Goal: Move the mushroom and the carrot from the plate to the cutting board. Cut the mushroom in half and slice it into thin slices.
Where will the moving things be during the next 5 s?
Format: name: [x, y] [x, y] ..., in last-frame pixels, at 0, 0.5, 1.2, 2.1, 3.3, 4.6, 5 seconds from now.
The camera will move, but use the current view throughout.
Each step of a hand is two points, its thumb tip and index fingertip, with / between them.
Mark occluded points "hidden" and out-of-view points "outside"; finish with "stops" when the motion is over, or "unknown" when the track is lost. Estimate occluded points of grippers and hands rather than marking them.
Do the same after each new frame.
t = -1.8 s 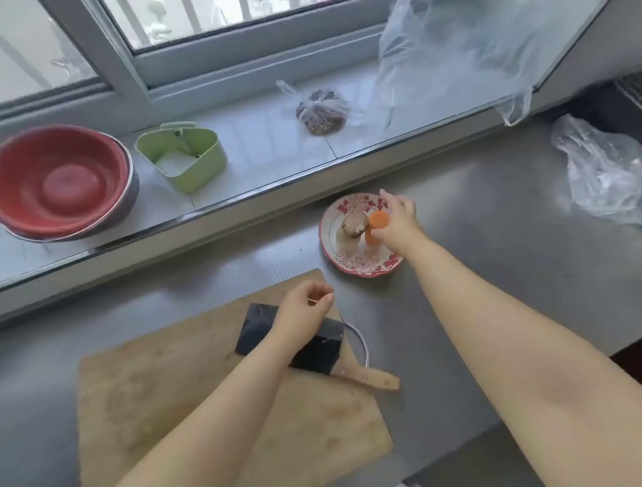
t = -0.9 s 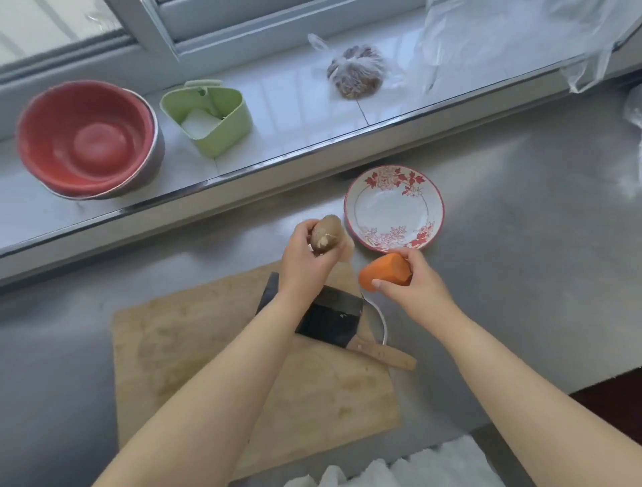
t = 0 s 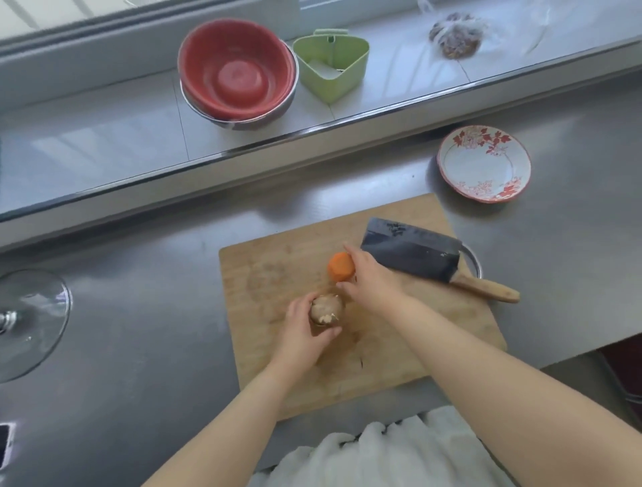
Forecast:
king oyster mushroom with brown cap: [326, 309] [328, 308] [342, 310] [337, 315] [336, 315] [337, 316] [346, 312]
cleaver with wooden handle: [419, 252] [415, 252] [416, 254] [350, 294] [337, 293] [342, 300] [375, 304]
left hand: [338, 328]/[321, 292] [339, 319]/[323, 293] [342, 311]/[330, 305] [340, 316]/[337, 314] [337, 312]/[332, 309] [337, 317]/[322, 299] [347, 316]/[337, 298]
right hand: [338, 281]/[345, 240] [434, 278]/[460, 252] [435, 300]/[450, 268] [382, 337]/[387, 352] [375, 328]/[380, 336] [369, 337]/[375, 340] [402, 349]/[399, 349]

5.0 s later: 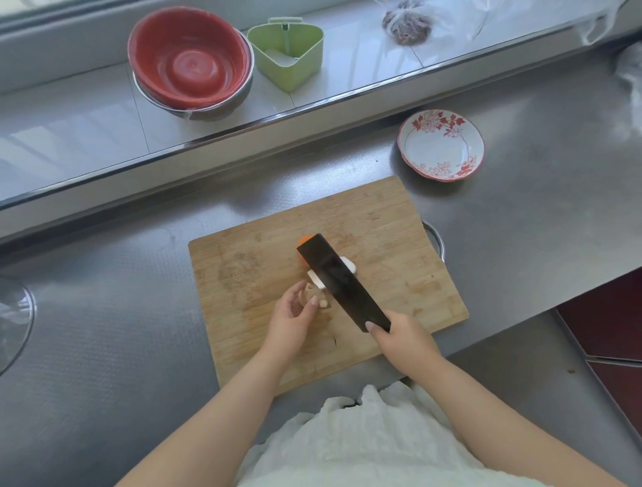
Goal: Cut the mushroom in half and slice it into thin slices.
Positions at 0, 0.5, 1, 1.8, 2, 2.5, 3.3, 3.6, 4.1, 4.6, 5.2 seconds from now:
orange carrot piece: [303, 246] [315, 247] [296, 228] [289, 232] stops
king oyster mushroom with brown cap: [314, 291] [321, 291] [321, 291] [295, 275] [282, 277] [277, 271] stops
cleaver with wooden handle: [344, 283] [381, 257] [376, 260] [379, 252] [377, 250] [385, 251] [385, 254] [399, 244] [396, 256] [371, 266] [359, 270]
white mushroom half: [346, 266] [346, 266] [346, 266] [346, 266] [346, 266] [352, 262] [357, 273] [366, 271] [371, 270] [373, 272] [379, 271]
left hand: [316, 295]/[306, 279] [326, 254]/[310, 218] [303, 235]/[293, 203] [305, 265]/[288, 254] [284, 258]/[263, 264] [348, 286]/[331, 259] [363, 296]/[332, 267] [358, 284]/[364, 265] [373, 289]/[349, 260] [364, 285]/[354, 288] [363, 283]/[354, 284]
right hand: [368, 321]/[367, 322] [395, 302]/[393, 309] [398, 303]/[401, 319] [401, 291]/[400, 301] [401, 289]/[403, 301] [408, 287]/[410, 299] [409, 288]/[410, 299] [417, 281]/[422, 296] [416, 293]/[428, 307] [410, 295]/[399, 279] [409, 309]/[400, 307]

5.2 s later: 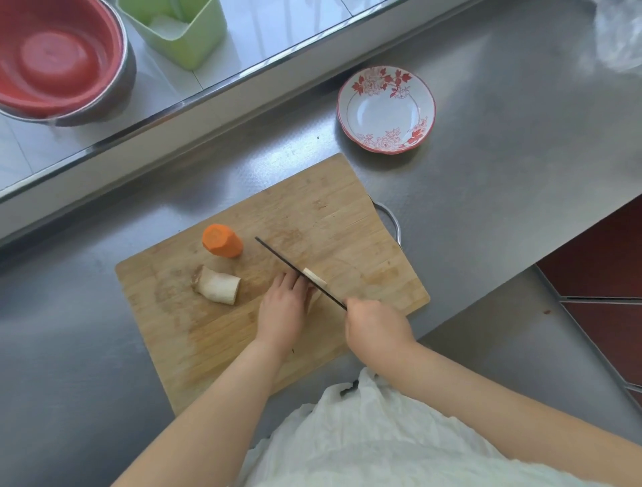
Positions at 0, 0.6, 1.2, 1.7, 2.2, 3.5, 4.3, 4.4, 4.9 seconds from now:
cleaver with wooden handle: [302, 274] [299, 273] [300, 267] [308, 276] [303, 275] [301, 277] [313, 259] [314, 260] [301, 277]
left hand: [311, 286]/[303, 286] [309, 285]/[303, 286] [307, 291]/[303, 287] [306, 293]/[305, 288] [304, 296]/[303, 287] [300, 300]/[300, 290] [308, 290]/[303, 295] [309, 290]/[304, 294] [304, 294]/[299, 292]
right hand: [359, 311]/[351, 308] [362, 309]/[350, 304] [361, 303]/[349, 300] [362, 309]/[358, 311] [367, 317]/[355, 311] [363, 316]/[351, 312] [345, 293]/[355, 301] [347, 294]/[356, 304] [356, 315]/[348, 313]

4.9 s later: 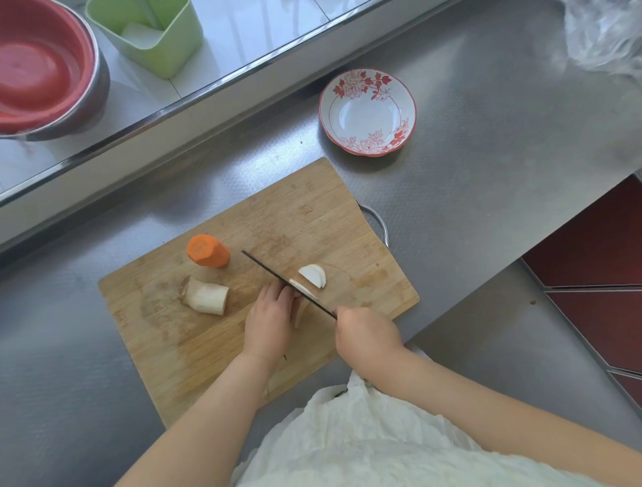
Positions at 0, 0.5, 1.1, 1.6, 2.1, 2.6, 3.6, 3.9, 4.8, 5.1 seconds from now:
cleaver with wooden handle: [290, 284] [286, 279] [294, 269] [286, 287] [283, 281] [295, 269] [282, 282] [286, 275] [283, 286] [281, 282]
right hand: [346, 319]/[339, 318] [341, 313]/[337, 315] [333, 303]/[340, 307] [346, 320]/[338, 319] [344, 321]/[336, 322] [331, 304]/[339, 310] [338, 320]/[334, 323] [330, 310]/[335, 314] [343, 327]/[336, 325] [332, 318]/[331, 318]

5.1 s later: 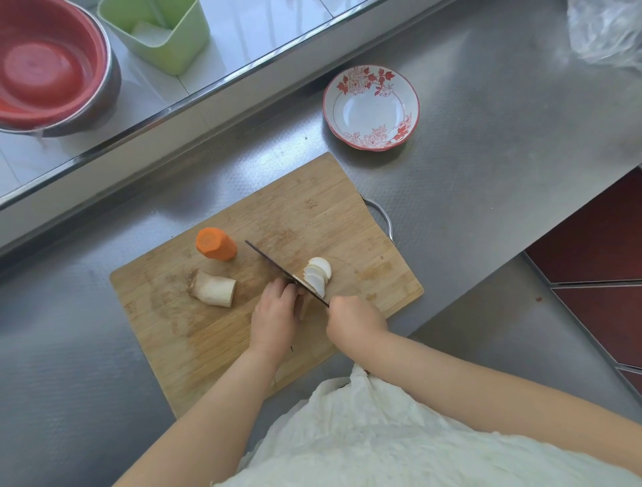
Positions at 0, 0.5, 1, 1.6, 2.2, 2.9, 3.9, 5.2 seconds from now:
cleaver with wooden handle: [287, 273] [294, 273] [286, 277] [308, 258] [290, 287] [301, 266] [286, 280] [281, 279]
right hand: [338, 308]/[337, 309] [338, 308]/[343, 314] [343, 315]/[339, 315] [333, 294]/[344, 303] [352, 325]/[344, 324] [331, 301]/[340, 310] [344, 321]/[337, 321] [339, 318]/[332, 318]

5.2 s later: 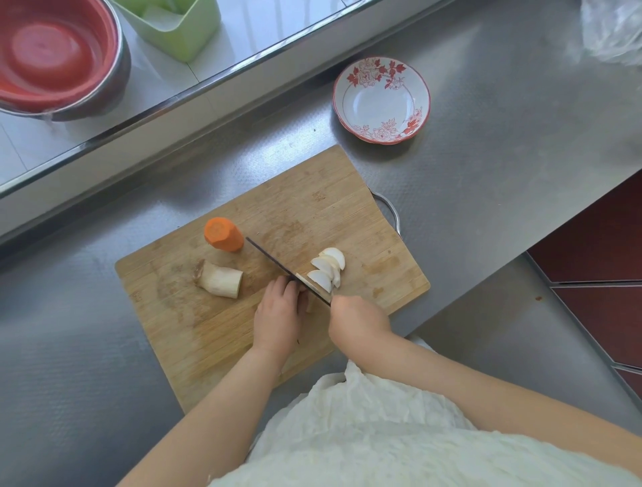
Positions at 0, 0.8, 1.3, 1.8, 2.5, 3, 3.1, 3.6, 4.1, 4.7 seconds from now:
cleaver with wooden handle: [289, 271] [291, 278] [288, 271] [295, 278] [294, 267] [291, 278] [290, 280] [288, 274] [315, 260] [314, 272]
left hand: [303, 296]/[296, 298] [303, 293]/[297, 295] [300, 296]/[296, 298] [300, 300]/[297, 297] [303, 296]/[299, 297] [299, 304]/[295, 303] [298, 303]/[294, 301] [298, 301]/[297, 299] [317, 312]/[305, 285] [318, 309]/[292, 288]
right hand: [347, 311]/[339, 311] [351, 318]/[340, 313] [342, 309]/[338, 309] [346, 315]/[343, 318] [334, 304]/[337, 309] [344, 317]/[340, 318] [345, 317]/[341, 318] [339, 311]/[336, 315] [344, 299]/[350, 308] [345, 308]/[355, 321]

